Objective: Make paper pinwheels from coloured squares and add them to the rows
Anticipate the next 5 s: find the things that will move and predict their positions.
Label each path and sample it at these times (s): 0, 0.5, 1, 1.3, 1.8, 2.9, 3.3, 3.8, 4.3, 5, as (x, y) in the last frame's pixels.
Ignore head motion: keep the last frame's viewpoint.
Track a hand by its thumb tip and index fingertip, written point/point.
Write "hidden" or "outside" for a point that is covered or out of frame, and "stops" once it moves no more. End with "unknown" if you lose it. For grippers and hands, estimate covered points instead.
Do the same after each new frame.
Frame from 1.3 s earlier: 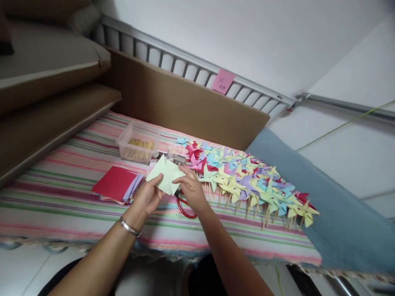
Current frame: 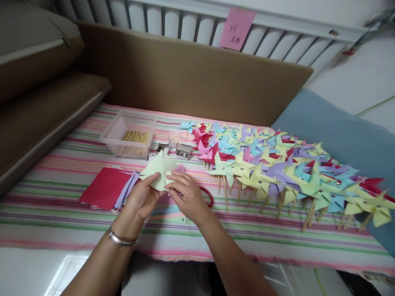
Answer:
light green paper square: (160, 170) (164, 172) (177, 173) (174, 173) (178, 181) (159, 173) (161, 175) (162, 175) (160, 174) (168, 176)
left hand: (161, 174)/(163, 165) (169, 173)/(167, 170) (179, 173)/(177, 172) (181, 175)/(176, 171) (183, 182)/(179, 178) (163, 175)/(161, 172) (164, 178)/(166, 175) (166, 177)/(165, 175) (163, 176)/(162, 172) (173, 180)/(172, 177)
right hand: (169, 189)/(163, 189) (170, 182)/(170, 184) (180, 178)/(180, 180) (181, 178)/(180, 179) (181, 181)/(181, 168) (173, 184)/(168, 185) (171, 188)/(168, 187) (171, 188)/(168, 188) (176, 188)/(168, 191) (173, 184)/(172, 184)

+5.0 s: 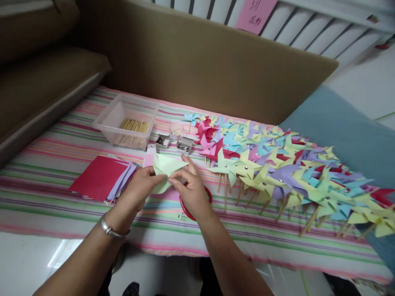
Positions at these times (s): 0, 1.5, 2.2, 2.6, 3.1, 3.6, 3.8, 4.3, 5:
light green paper square: (166, 171) (177, 184) (182, 175) (177, 176) (158, 167) (164, 170) (168, 174) (168, 177) (180, 190)
left hand: (171, 177)/(170, 173) (174, 193)/(176, 189) (180, 173)/(177, 168) (180, 175)/(177, 175) (159, 167)/(153, 169) (167, 172)/(164, 171) (172, 176)/(170, 174) (174, 180)/(173, 177) (178, 190)/(177, 181)
right hand: (171, 180)/(170, 180) (182, 186)/(180, 169) (183, 175)/(185, 164) (181, 173)/(183, 163) (178, 182)/(168, 179) (172, 181)/(171, 182) (174, 179)/(173, 181) (174, 180)/(174, 182) (179, 188)/(174, 171)

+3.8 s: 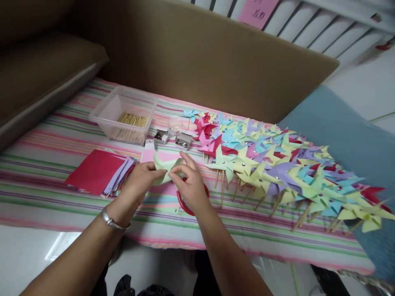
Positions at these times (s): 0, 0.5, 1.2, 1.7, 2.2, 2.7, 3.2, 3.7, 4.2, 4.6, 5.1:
light green paper square: (166, 169) (165, 172) (177, 184) (173, 171) (165, 168) (151, 162) (151, 161) (162, 170) (164, 171) (164, 171) (166, 172)
left hand: (170, 171)/(168, 169) (171, 174)/(171, 172) (176, 184)/(174, 176) (178, 171)/(178, 165) (168, 167)/(163, 169) (154, 162)/(147, 164) (153, 162)/(145, 165) (168, 171)/(164, 171) (170, 172)/(165, 173) (172, 171)/(170, 168) (172, 172)/(171, 169)
right hand: (171, 173)/(170, 175) (172, 174)/(171, 176) (176, 183)/(171, 165) (177, 168)/(182, 155) (177, 167)/(180, 155) (170, 176)/(161, 173) (171, 175)/(163, 175) (169, 174)/(168, 175) (171, 171)/(171, 174) (172, 171)/(172, 172) (170, 174)/(170, 170)

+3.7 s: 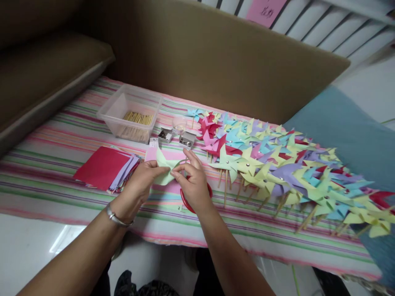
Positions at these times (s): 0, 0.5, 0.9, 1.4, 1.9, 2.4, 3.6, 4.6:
light green paper square: (167, 168) (168, 169) (169, 169) (171, 170) (112, 136) (102, 146) hidden (106, 143)
left hand: (173, 168)/(169, 168) (175, 169)/(169, 171) (177, 169)/(174, 166) (177, 170)/(176, 167) (120, 140)/(118, 143) (106, 147)/(104, 150) unknown
right hand: (173, 172)/(172, 172) (176, 169)/(175, 172) (177, 169)/(176, 170) (174, 172)/(174, 168) (177, 169)/(177, 166) (167, 170)/(169, 169) (176, 152)/(172, 152) (157, 135)/(159, 138)

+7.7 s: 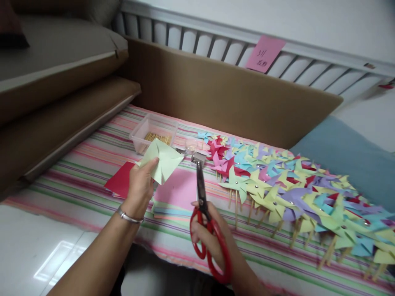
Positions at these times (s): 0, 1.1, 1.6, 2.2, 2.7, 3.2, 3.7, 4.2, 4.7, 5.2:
light green paper square: (160, 160) (167, 161) (167, 162) (160, 162) (193, 183) (173, 173) (169, 170) (171, 172) (171, 172) (166, 172)
red-handled scissors: (204, 216) (183, 215) (183, 214) (206, 211) (220, 194) (207, 214) (198, 220) (197, 219) (195, 218) (213, 223)
left hand: (160, 158)/(156, 154) (166, 160)/(161, 157) (166, 160)/(161, 157) (164, 161)/(161, 155) (196, 185)/(195, 180) (175, 176)/(173, 171) (170, 173)/(167, 170) (174, 175)/(167, 174) (174, 176)/(170, 174) (169, 176)/(168, 171)
right hand: (194, 219)/(192, 205) (170, 212)/(172, 215) (168, 212)/(172, 215) (193, 210)/(193, 192) (204, 195)/(207, 184) (195, 213)/(192, 202) (186, 222)/(185, 222) (184, 221)/(184, 221) (182, 220)/(184, 223) (206, 228)/(204, 223)

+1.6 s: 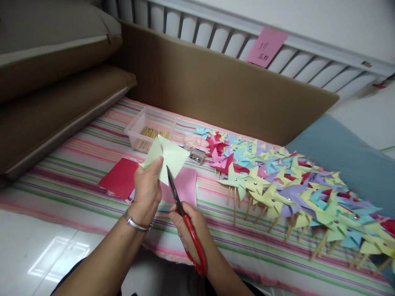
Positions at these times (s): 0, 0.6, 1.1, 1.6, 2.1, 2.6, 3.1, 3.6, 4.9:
light green paper square: (165, 159) (158, 159) (193, 181) (171, 170) (168, 167) (170, 170) (170, 169) (164, 170) (168, 172)
red-handled scissors: (183, 214) (207, 210) (227, 194) (211, 214) (200, 220) (199, 219) (197, 218) (216, 223) (210, 213)
left hand: (164, 157)/(159, 153) (162, 158)/(158, 152) (196, 183)/(195, 178) (175, 174)/(172, 169) (169, 171)/(166, 167) (173, 173)/(166, 172) (173, 174)/(169, 172) (168, 174)/(167, 169) (176, 175)/(172, 169)
right hand: (167, 212)/(170, 215) (193, 209)/(192, 190) (204, 193)/(207, 182) (195, 212)/(192, 200) (185, 221)/(185, 221) (183, 220)/(184, 220) (182, 220)/(183, 222) (207, 227)/(204, 222) (193, 217)/(190, 206)

